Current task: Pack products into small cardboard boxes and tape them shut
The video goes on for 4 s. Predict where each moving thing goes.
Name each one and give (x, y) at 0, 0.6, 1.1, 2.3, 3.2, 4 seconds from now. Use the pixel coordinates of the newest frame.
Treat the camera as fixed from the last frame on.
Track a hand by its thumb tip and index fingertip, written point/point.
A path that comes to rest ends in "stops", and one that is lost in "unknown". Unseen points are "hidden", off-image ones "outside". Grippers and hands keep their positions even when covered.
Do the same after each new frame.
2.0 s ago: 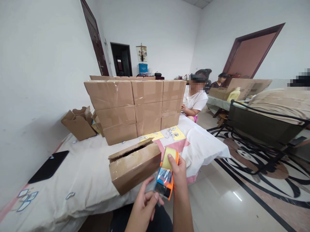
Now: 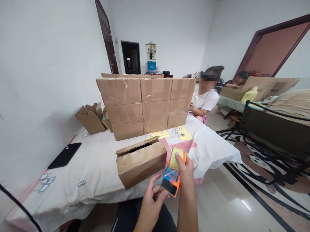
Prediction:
orange tape dispenser: (173, 171) (171, 171) (170, 172) (173, 175) (170, 175) (169, 178)
left hand: (166, 189)/(161, 175) (166, 188)/(159, 174) (165, 189)/(158, 174) (161, 188)/(162, 176) (157, 193)/(155, 181) (157, 193)/(154, 179)

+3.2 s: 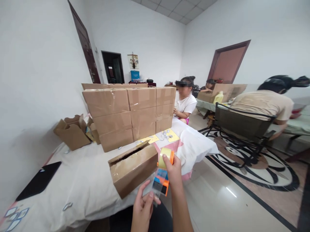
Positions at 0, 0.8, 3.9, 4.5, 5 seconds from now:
orange tape dispenser: (163, 171) (162, 174) hidden (171, 147) (172, 143)
left hand: (153, 190)/(150, 182) (153, 191)/(149, 181) (145, 201)/(139, 194) (140, 173)/(136, 166) (140, 183)/(139, 171)

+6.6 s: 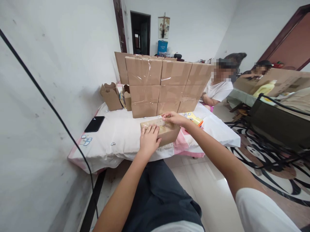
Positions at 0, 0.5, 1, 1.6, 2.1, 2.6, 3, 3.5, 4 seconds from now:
small brown cardboard box: (160, 131) (160, 131) (158, 130) (157, 131) (151, 139) (140, 146) (143, 140) (146, 137) (146, 143)
left hand: (160, 137)/(160, 127) (160, 137)/(160, 126) (169, 141)/(169, 128) (169, 140)/(169, 129) (169, 138)/(171, 126) (167, 138)/(170, 125) (167, 138)/(171, 125) (171, 135)/(173, 127) (196, 112)/(194, 112)
right hand: (162, 119)/(164, 121) (162, 124)/(164, 124) (162, 123)/(164, 125) (168, 115)/(172, 111) (195, 114)/(192, 113) (191, 114)/(191, 114) (197, 110)/(196, 110) (200, 108)/(199, 109) (202, 111)/(200, 112)

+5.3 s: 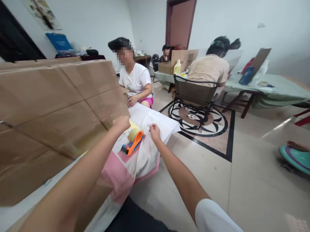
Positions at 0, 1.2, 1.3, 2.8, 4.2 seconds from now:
small brown cardboard box: (87, 203) (61, 212) (61, 212) (171, 145) (141, 108)
left hand: (129, 126)/(127, 124) (59, 205)/(67, 187) (58, 206)/(67, 187) outside outside
right hand: (151, 126)/(151, 127) (101, 211)/(100, 188) (99, 214)/(105, 182) (173, 167)/(197, 146) (145, 120)/(147, 116)

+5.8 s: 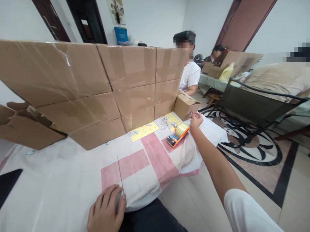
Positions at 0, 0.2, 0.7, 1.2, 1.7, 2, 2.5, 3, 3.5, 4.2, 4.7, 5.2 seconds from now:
small brown cardboard box with tabbed flaps: (27, 128) (27, 128) (27, 128) (27, 128) (23, 123) (19, 122) outside (123, 184) (120, 191) (124, 189) stops
light blue product packet: hidden hidden hidden (44, 112) (44, 112) (38, 111) (59, 160) (77, 225) (121, 229) hidden hidden hidden

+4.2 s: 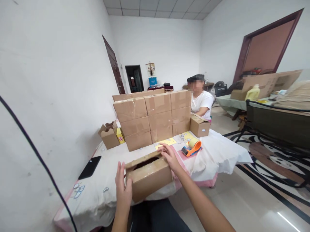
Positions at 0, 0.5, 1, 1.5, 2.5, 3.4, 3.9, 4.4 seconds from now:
small brown cardboard box with tabbed flaps: (149, 175) (150, 175) (149, 175) (150, 175) (149, 175) (147, 161) (142, 159) (145, 157)
left hand: (129, 175)/(126, 163) (141, 176)/(141, 169) (140, 177)/(140, 170) (140, 177)/(139, 170) (140, 177)/(140, 170) (140, 167)/(142, 157) stops
right hand: (162, 154)/(159, 146) (163, 159)/(159, 158) (164, 160)/(160, 157) (164, 160)/(160, 157) (164, 160)/(161, 157) (159, 152)/(157, 153) stops

